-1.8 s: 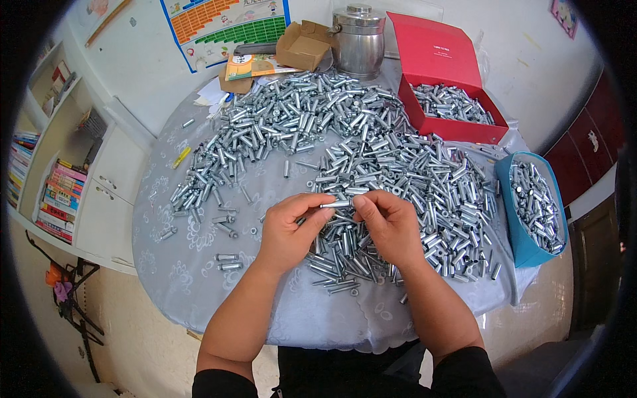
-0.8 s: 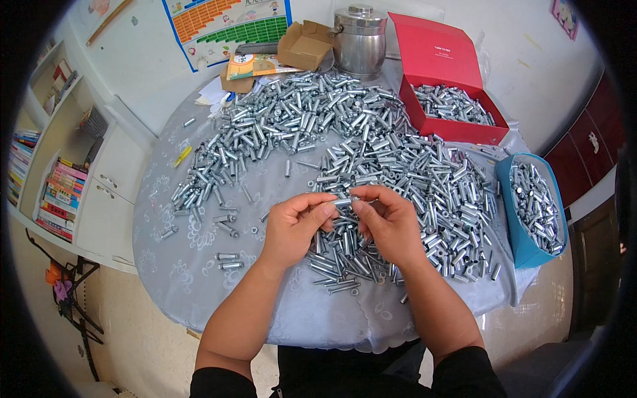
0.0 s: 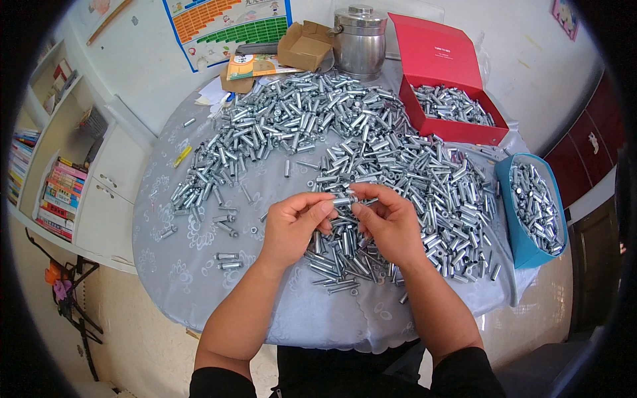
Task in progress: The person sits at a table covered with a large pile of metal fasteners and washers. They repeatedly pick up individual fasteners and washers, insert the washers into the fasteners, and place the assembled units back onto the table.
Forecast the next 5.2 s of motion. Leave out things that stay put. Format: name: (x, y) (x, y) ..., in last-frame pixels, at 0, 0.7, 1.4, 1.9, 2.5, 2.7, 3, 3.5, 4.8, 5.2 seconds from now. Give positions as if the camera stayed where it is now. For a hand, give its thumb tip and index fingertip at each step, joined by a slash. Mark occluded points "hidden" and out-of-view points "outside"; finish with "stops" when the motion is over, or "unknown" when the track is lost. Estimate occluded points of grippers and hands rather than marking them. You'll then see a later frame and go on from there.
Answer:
silver sleeve anchor bolt: (228, 256) (228, 256) (228, 256) (228, 256) (228, 256) (228, 256) (228, 256) hidden (294, 226) (312, 208)
left hand: (327, 205)/(332, 198) (326, 204)/(331, 200) (321, 198)/(326, 210) (324, 202)/(333, 197) (310, 201)/(315, 194) (305, 197)/(310, 191) (306, 198)/(309, 194) (242, 230)/(239, 225) (293, 231)/(294, 223) (314, 213)/(313, 203)
right hand: (356, 202)/(351, 196) (355, 206)/(351, 200) (355, 215)/(352, 194) (355, 211)/(351, 200) (375, 198)/(370, 189) (371, 199)/(366, 191) (358, 203)/(357, 194) (344, 200)/(343, 188) (350, 192)/(350, 181) (338, 210)/(335, 199)

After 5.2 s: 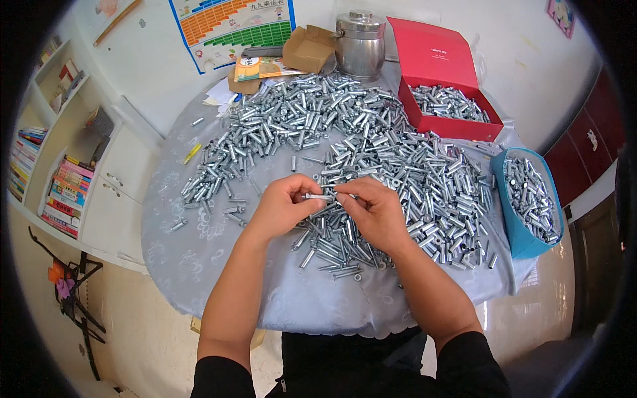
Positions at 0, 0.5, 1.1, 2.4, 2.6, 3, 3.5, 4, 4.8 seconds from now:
silver sleeve anchor bolt: (318, 197) (315, 209) (317, 210) (329, 197) stops
left hand: (320, 203)/(319, 195) (316, 201)/(320, 182) (328, 215)/(324, 191) (319, 200)/(323, 193) stops
right hand: (343, 200)/(339, 190) (343, 202)/(342, 194) (337, 210)/(338, 203) (343, 201)/(343, 193) stops

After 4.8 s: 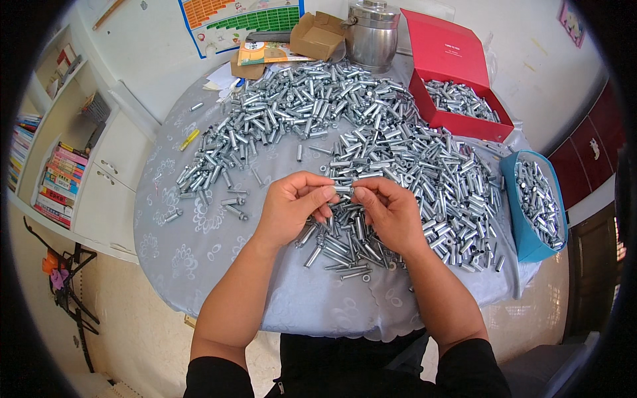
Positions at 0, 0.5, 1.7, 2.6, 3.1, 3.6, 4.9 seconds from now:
silver sleeve anchor bolt: hidden hidden hidden (321, 204) (335, 194) (341, 189) (342, 189)
left hand: (328, 188)/(332, 183) (330, 191)/(334, 187) (309, 218)/(324, 213) (327, 211)/(327, 199) (331, 199)/(340, 186) (330, 194)/(334, 184) (327, 189)/(333, 185)
right hand: (356, 199)/(354, 186) (353, 205)/(352, 184) (373, 189)/(373, 172) (369, 188)/(369, 175) (357, 193)/(357, 188) (357, 197)/(356, 184) (357, 197)/(356, 182)

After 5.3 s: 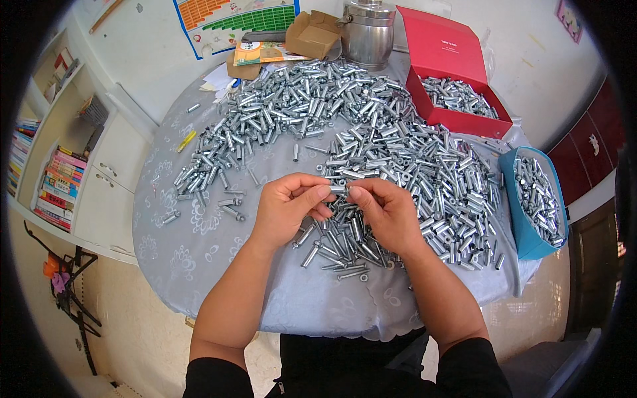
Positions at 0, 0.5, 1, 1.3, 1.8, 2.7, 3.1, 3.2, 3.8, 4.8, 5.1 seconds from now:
silver sleeve anchor bolt: (304, 237) (304, 237) (304, 237) (304, 237) (304, 237) (304, 237) (304, 237) (304, 237) hidden (335, 190) (337, 189)
right hand: (351, 198)/(351, 183) (347, 203)/(350, 181) (349, 201)/(351, 183) (349, 200)/(351, 181) (349, 201)/(350, 187) (360, 193)/(361, 174) (353, 200)/(352, 186) (357, 198)/(357, 186) (372, 186)/(372, 172) (353, 195)/(352, 188) (355, 194)/(356, 182)

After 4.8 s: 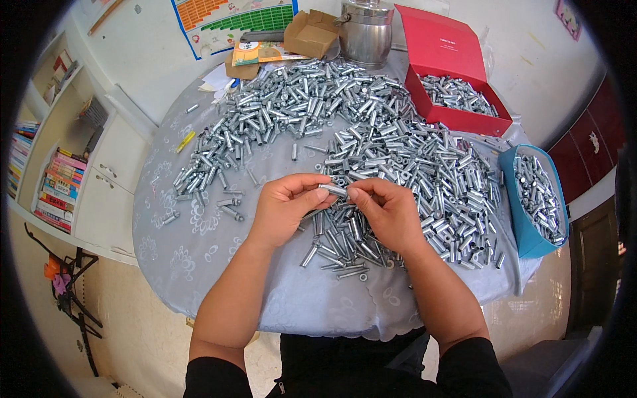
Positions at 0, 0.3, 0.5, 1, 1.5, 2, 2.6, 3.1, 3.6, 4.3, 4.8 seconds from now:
left hand: (322, 190)/(327, 178) (322, 193)/(327, 180) (320, 189)/(325, 177) (320, 187)/(325, 178) (321, 190)/(326, 179) (321, 189)/(326, 180) (319, 189)/(324, 179) (318, 188)/(323, 179) (320, 187)/(326, 180) (322, 191)/(329, 181) (304, 183)/(309, 178)
right hand: (352, 194)/(351, 187) (354, 193)/(355, 181) (350, 197)/(352, 183) (350, 199)/(351, 182) (351, 197)/(352, 186) (350, 197)/(352, 183) (352, 193)/(352, 180) (351, 195)/(352, 183) (351, 201)/(352, 175) (352, 200)/(350, 184) (361, 190)/(363, 179)

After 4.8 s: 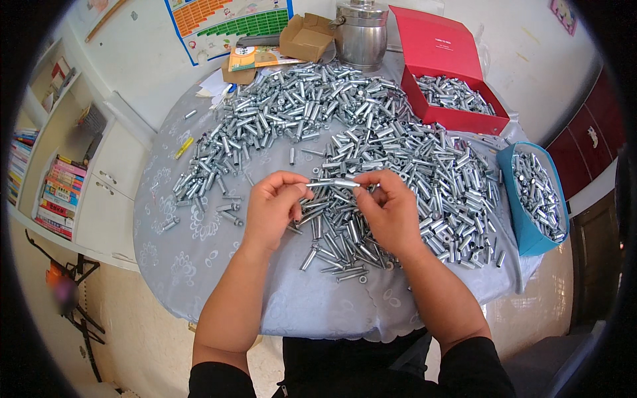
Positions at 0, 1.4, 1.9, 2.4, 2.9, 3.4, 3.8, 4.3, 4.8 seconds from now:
silver sleeve anchor bolt: (310, 259) (335, 195) (336, 194) (335, 194) (336, 192) (336, 192) (334, 192) (337, 195) (338, 182)
left hand: (302, 187)/(307, 181) (324, 199)/(325, 189) (322, 197)/(324, 189) (321, 196)/(324, 189) (321, 195)/(323, 188) (320, 193)/(322, 190) (318, 189)/(322, 193) (319, 192)/(324, 188) (297, 183)/(305, 180)
right hand: (359, 192)/(361, 182) (351, 195)/(349, 190) (349, 198)/(349, 186) (349, 198)/(348, 189) (350, 199)/(349, 189) (351, 200)/(350, 187) (349, 205)/(348, 187) (349, 205)/(348, 189) (366, 190)/(364, 181)

